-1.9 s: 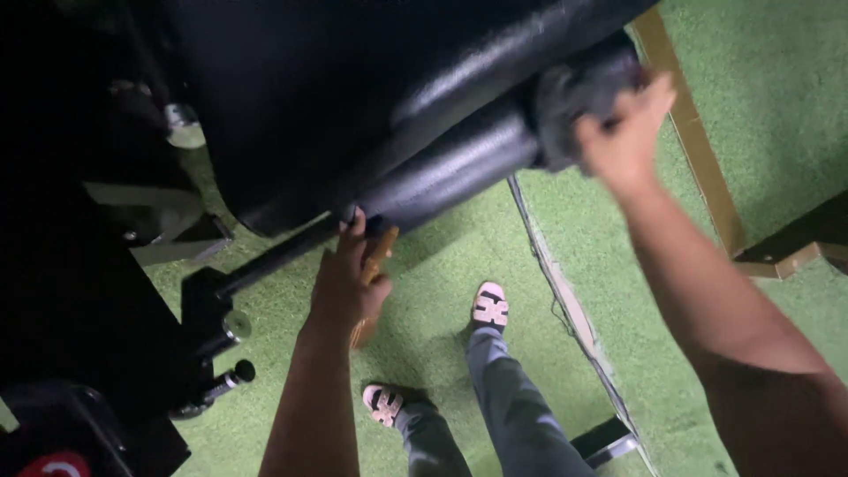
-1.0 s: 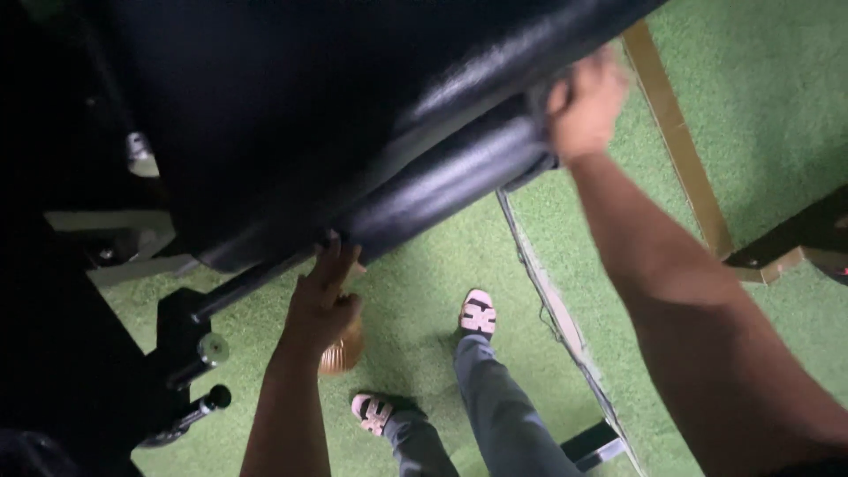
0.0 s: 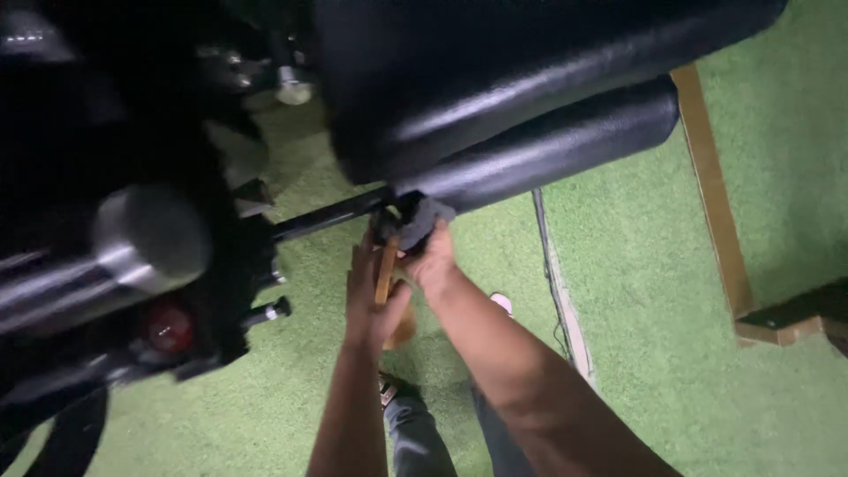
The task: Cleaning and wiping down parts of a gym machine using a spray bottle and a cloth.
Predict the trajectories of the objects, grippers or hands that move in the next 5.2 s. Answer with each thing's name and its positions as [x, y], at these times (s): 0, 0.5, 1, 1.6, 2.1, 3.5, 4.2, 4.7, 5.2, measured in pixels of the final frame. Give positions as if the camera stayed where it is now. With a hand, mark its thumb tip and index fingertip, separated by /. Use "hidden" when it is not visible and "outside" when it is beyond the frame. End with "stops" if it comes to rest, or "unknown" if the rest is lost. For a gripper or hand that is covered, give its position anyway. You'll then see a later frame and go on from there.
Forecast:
gold spray bottle: [395, 305] [299, 460] outside hidden hidden outside outside outside outside
dark gray cloth: [421, 221] [482, 224] [282, 415] hidden hidden outside outside outside outside
left hand: [402, 284]/[395, 245] [306, 429]/[254, 344] unknown
right hand: [437, 207]/[411, 203] [532, 214]/[522, 175] [400, 451]/[357, 355] unknown

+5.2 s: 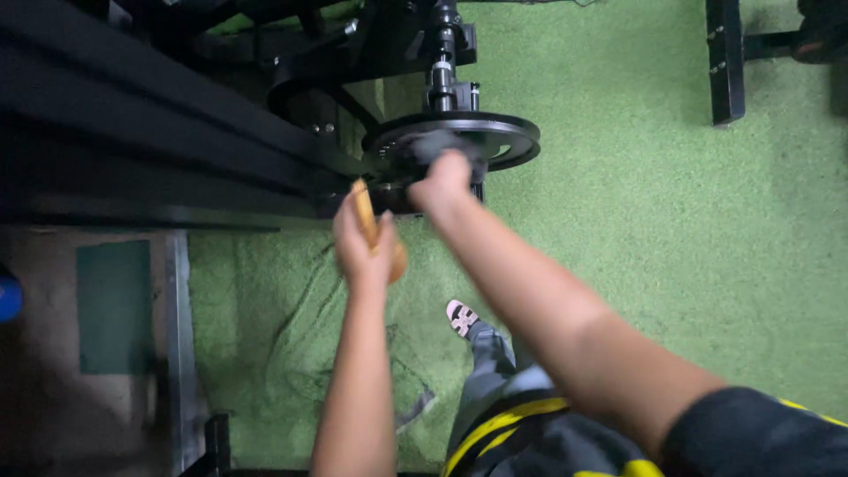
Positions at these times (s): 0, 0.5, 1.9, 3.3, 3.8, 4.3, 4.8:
gold spray bottle: [383, 245] [350, 269] [341, 292] [349, 274] [326, 307] [332, 321] [348, 300]
dark gray cloth: [440, 152] [491, 152] [301, 158] [423, 172] [393, 208] [352, 199] [394, 195]
left hand: [388, 216]/[353, 192] [351, 242]/[324, 222] [343, 266]/[312, 252] [353, 249]/[324, 237] [328, 287]/[298, 279] [335, 302]/[307, 294] [350, 279]/[327, 268]
right hand: [435, 141]/[420, 130] [511, 135]/[498, 122] [312, 154]/[309, 139] [412, 200]/[389, 185] [401, 212]/[380, 193] [353, 241]/[334, 231] [395, 220]/[387, 206]

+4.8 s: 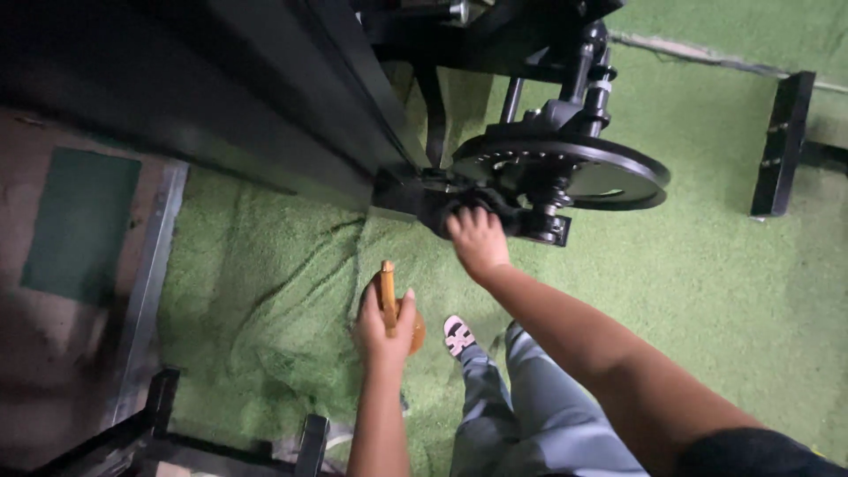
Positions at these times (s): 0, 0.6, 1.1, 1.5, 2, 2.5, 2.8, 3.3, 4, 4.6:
gold spray bottle: [401, 315] [411, 313] [416, 319] [445, 318] [479, 319] [475, 333] [487, 321] [478, 338] [425, 333] [334, 343]
dark gray cloth: [466, 209] [541, 228] [508, 189] [542, 220] [596, 234] [533, 221] [590, 242] [521, 256] [535, 257] [396, 224]
left hand: [410, 293]/[385, 273] [424, 293]/[396, 270] [431, 304]/[400, 280] [456, 300]/[420, 280] [491, 296]/[454, 275] [485, 309]/[448, 286] [496, 299]/[462, 277] [487, 317]/[452, 296] [436, 315]/[404, 296] [348, 328]/[323, 305]
right hand: [460, 235]/[455, 218] [539, 259]/[523, 229] [466, 210]/[474, 211] [529, 239]/[514, 217] [609, 210]/[620, 184] [545, 247]/[552, 211] [612, 226]/[620, 207] [553, 207]/[531, 204] [560, 232]/[550, 233] [428, 214]/[408, 201]

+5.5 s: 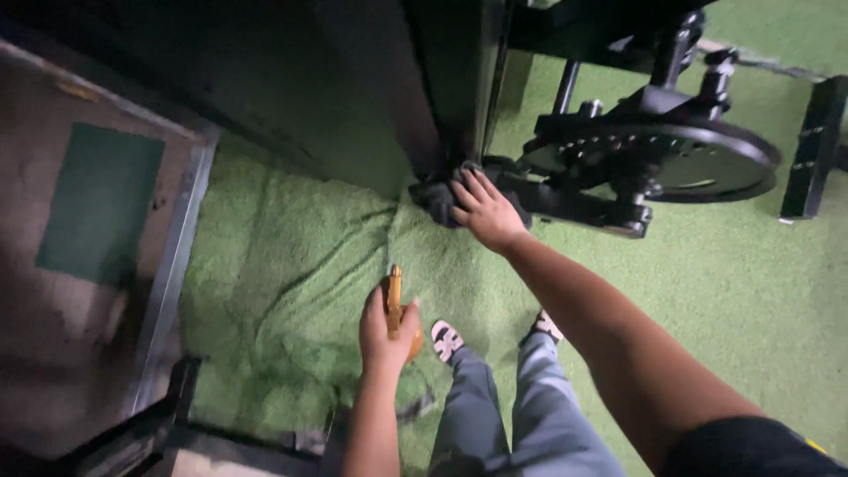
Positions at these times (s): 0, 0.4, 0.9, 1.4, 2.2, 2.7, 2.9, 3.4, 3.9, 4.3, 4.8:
gold spray bottle: [403, 318] [423, 296] [428, 303] [395, 301] hidden hidden hidden hidden hidden hidden hidden
dark gray cloth: [464, 196] [542, 193] [475, 236] [568, 290] hidden hidden hidden hidden hidden hidden hidden
left hand: [416, 303]/[391, 281] [438, 283]/[413, 258] [441, 276]/[422, 234] [442, 234]/[378, 83] unknown
right hand: [468, 221]/[455, 209] [533, 229]/[536, 200] [471, 237]/[466, 198] unknown

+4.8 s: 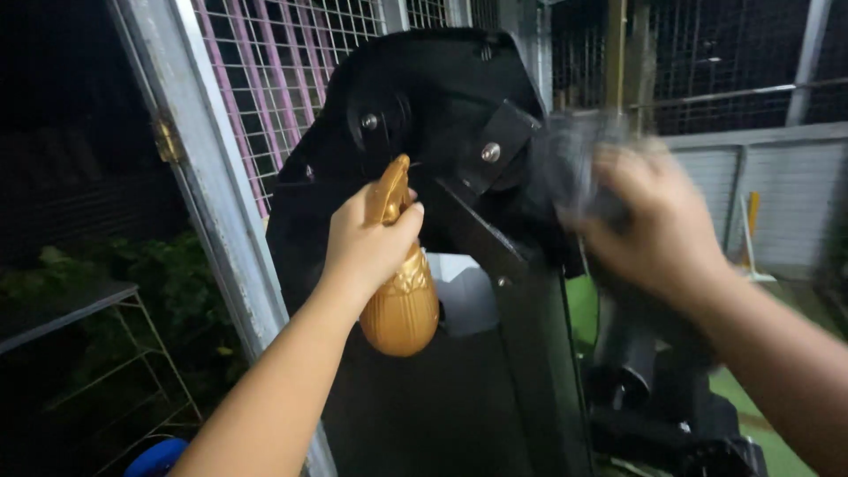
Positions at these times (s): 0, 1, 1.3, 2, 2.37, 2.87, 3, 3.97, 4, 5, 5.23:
gold spray bottle: [398, 278] [374, 316] [361, 319] [304, 357] [344, 379] [475, 455] [488, 452] [445, 401] [437, 400] [388, 262] [418, 272]
dark gray cloth: [586, 172] [450, 188] [434, 189] [374, 187] [450, 215] [505, 280] [471, 292] [381, 360] [375, 361] [308, 193] [368, 213]
left hand: [418, 206]/[410, 195] [391, 261]/[387, 247] [375, 267]/[375, 250] [310, 300]/[306, 285] [365, 316]/[363, 295] [471, 366]/[490, 342] [481, 364]/[498, 338] [474, 374]/[412, 279] [467, 375]/[406, 277] [340, 190]/[302, 166] [401, 242]/[394, 205]
right hand: [576, 222]/[590, 166] [428, 218]/[390, 187] [432, 226]/[380, 203] [370, 238]/[333, 233] [455, 258]/[415, 226] [504, 344]/[516, 282] [497, 377]/[508, 307] [413, 387]/[410, 293] [408, 386]/[407, 292] [371, 227]/[369, 187] [395, 227]/[406, 196]

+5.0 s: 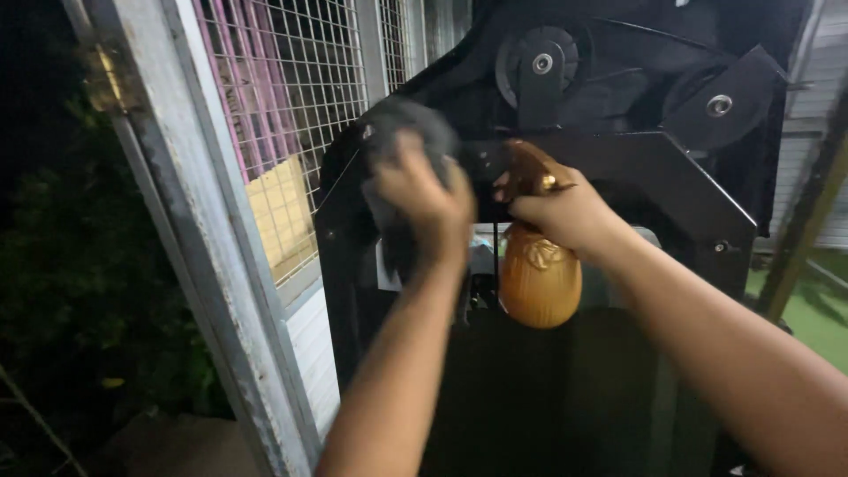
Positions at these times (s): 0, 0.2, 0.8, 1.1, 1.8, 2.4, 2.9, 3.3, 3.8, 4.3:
gold spray bottle: [539, 252] [611, 260] [549, 291] [559, 261] [678, 236] [678, 233] [677, 199] [684, 206] [669, 199] [648, 208]
dark gray cloth: [408, 166] [488, 192] [327, 217] [436, 170] [454, 135] [459, 168] [557, 61] [506, 80] [421, 118] [361, 192]
left hand: [450, 162]/[409, 127] [540, 227]/[540, 180] [351, 202]/[335, 186] [499, 189]/[507, 152] [487, 115]/[461, 123] [497, 162]/[451, 133] [608, 66]/outside [498, 63]/[469, 31] [431, 105]/[406, 70] [364, 169]/[350, 155]
right hand: [514, 208]/[502, 158] [575, 206]/[570, 168] [527, 242]/[525, 182] [546, 211]/[548, 149] [650, 182]/[637, 134] [645, 178]/[629, 142] [636, 141]/[622, 99] [642, 155]/[622, 133] [615, 148]/[607, 132] [602, 157]/[601, 147]

